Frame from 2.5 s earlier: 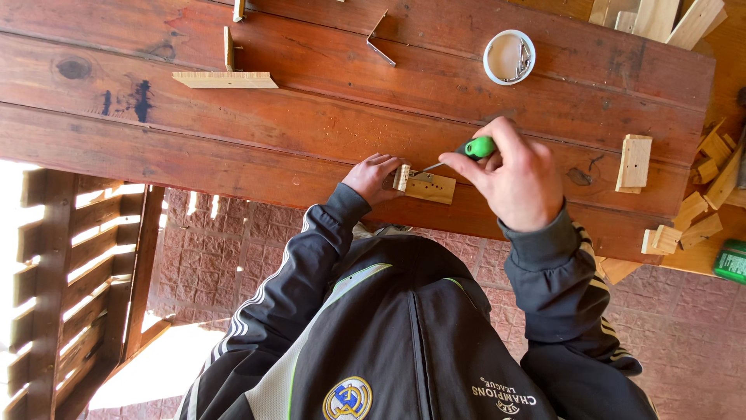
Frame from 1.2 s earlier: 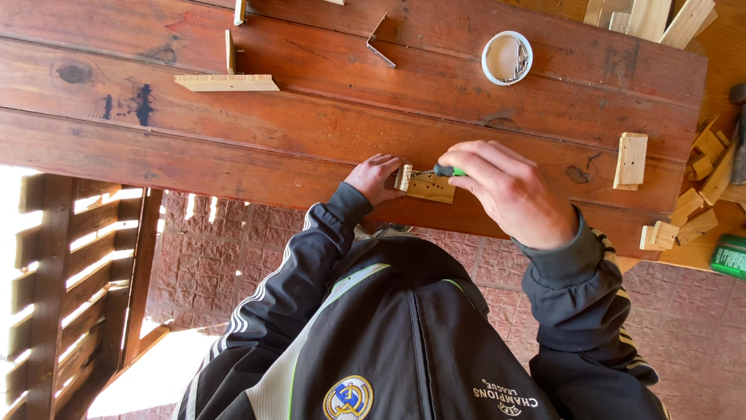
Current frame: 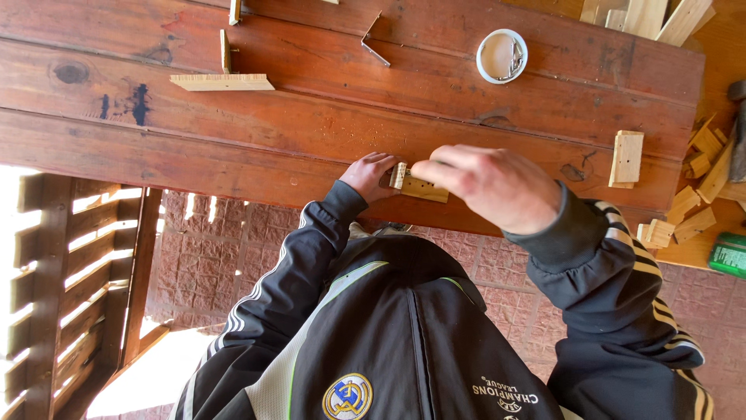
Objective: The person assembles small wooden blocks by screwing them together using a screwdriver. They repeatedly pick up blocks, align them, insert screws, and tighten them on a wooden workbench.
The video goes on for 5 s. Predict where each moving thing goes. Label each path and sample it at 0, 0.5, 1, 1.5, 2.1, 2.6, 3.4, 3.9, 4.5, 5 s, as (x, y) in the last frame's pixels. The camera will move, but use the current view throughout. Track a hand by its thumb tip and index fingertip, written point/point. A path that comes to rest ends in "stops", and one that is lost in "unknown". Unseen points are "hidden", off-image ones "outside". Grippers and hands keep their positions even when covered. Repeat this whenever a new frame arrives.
green and black screwdriver: hidden (439, 175) (520, 175) (516, 186) (509, 177) stops
small metal screw: hidden hidden hidden hidden hidden hidden (452, 161) (432, 169) stops
left hand: (402, 194)/(400, 163) (402, 193)/(401, 161) (407, 199)/(405, 155) (403, 199)/(405, 148) (410, 201)/(392, 144) (406, 200)/(394, 153) (405, 199)/(395, 169) (408, 200)/(396, 161) (408, 196)/(397, 156) (427, 207)/(423, 199)
right hand: (438, 184)/(426, 179) (430, 182)/(448, 163) (528, 193)/(540, 172) (504, 204)/(518, 183) (517, 52)/(511, 50) (486, 49)/(485, 45) (453, 164)/(459, 158) (435, 171)/(435, 167) (434, 172)/(432, 170) (430, 175)/(434, 174)

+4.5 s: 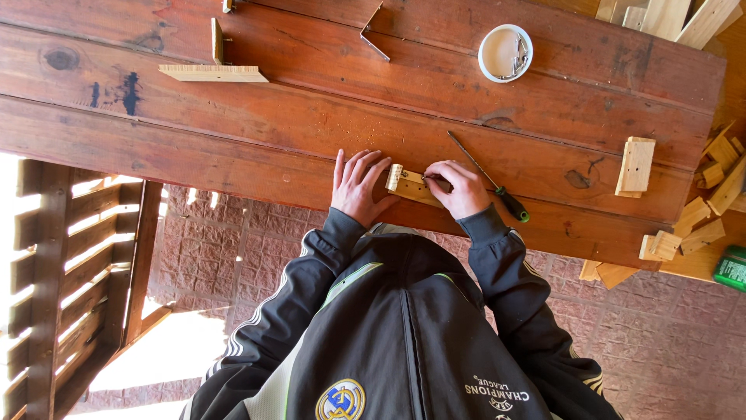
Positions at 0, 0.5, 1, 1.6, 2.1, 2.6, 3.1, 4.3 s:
green and black screwdriver: (501, 191) (501, 191) (501, 191) (503, 191) (516, 184) (482, 181) (478, 185) (454, 200)
left hand: (400, 201)/(390, 159) (416, 215)/(413, 205) (422, 192)/(421, 173) stops
right hand: (427, 177)/(425, 175) (423, 180)/(427, 180) (475, 188)/(478, 181) (511, 215)/(522, 200) (525, 179)/(551, 155) (506, 165)/(526, 149) (492, 174)/(525, 150) (468, 203)/(464, 172)

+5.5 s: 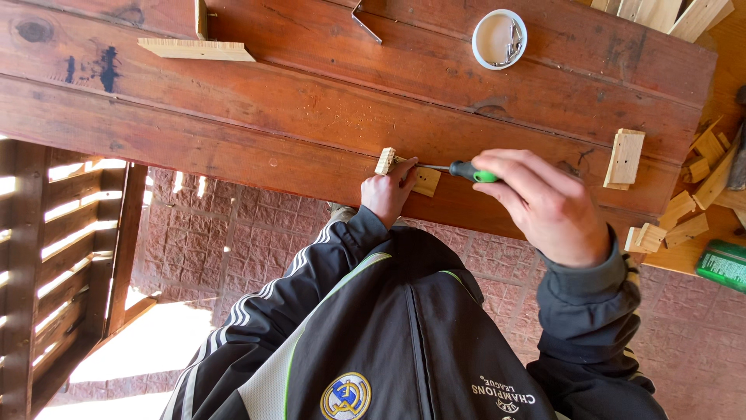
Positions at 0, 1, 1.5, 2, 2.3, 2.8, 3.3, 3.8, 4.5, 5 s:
green and black screwdriver: (455, 169) (445, 172) (447, 175) (446, 171) (438, 177) (509, 166) (496, 169) (506, 169) stops
L-shaped wooden block assembly: (411, 176) (411, 176) (411, 178) (411, 176) (409, 174) (410, 174) (410, 172) (406, 172) (270, 152) (233, 130)
left hand: (415, 172)/(413, 160) (415, 172)/(415, 160) (415, 172)/(414, 161) (416, 171)/(415, 160) (414, 170)/(414, 159) (418, 178)/(413, 152) (389, 199)/(375, 189) (384, 180)/(390, 140) (252, 147)/(237, 139) (224, 130)/(194, 120)
right hand: (477, 188)/(475, 163) (474, 186)/(459, 161) (498, 180)/(485, 186) (450, 186)/(486, 189) (430, 192)/(472, 198) (538, 182)/(551, 178) (505, 194)/(523, 175) (421, 193)/(430, 160) (298, 159)/(293, 148) (248, 137)/(247, 121)

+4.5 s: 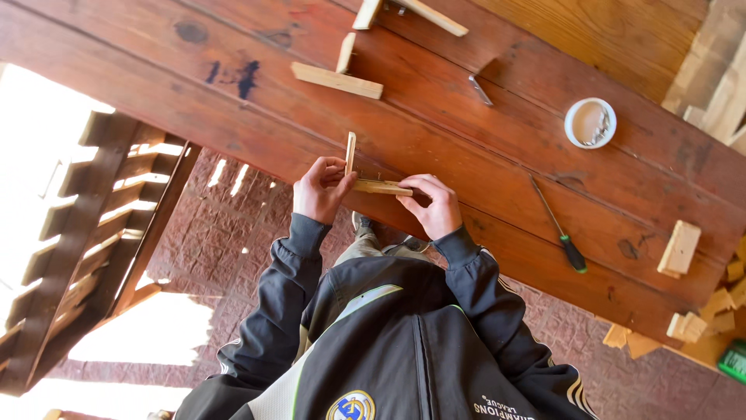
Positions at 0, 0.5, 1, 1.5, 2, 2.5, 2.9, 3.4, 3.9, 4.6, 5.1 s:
L-shaped wooden block assembly: (367, 182) (337, 155) (337, 156) (326, 144) stops
flat wooden block with drilled holes: (682, 247) (682, 247) (682, 247) (682, 247) (682, 247) (677, 252) (671, 241) (585, 205) (506, 207) (518, 209) (518, 209)
metal angle bracket: (476, 78) (476, 78) (476, 78) (476, 78) (476, 78) (476, 78) (476, 78) (476, 78) (476, 78) (473, 75) (484, 107)
left hand: (357, 175)/(344, 166) (339, 156)/(311, 141) (366, 167)/(338, 144) (499, 224)/(491, 206) (627, 275)/(618, 256) (683, 257)/(711, 225) (660, 247)/(679, 222) (565, 212)/(567, 189) (479, 215)/(475, 198) (492, 100)/(484, 73) (485, 123)/(488, 112)
right hand: (399, 196)/(398, 185) (361, 167)/(363, 153) (385, 182)/(394, 158) (493, 218)/(500, 199) (649, 271)/(657, 263) (683, 272)/(734, 273) (672, 265)/(715, 255) (584, 229)/(614, 203) (507, 228)/(521, 198) (529, 201)/(534, 184) (522, 190)/(526, 176)

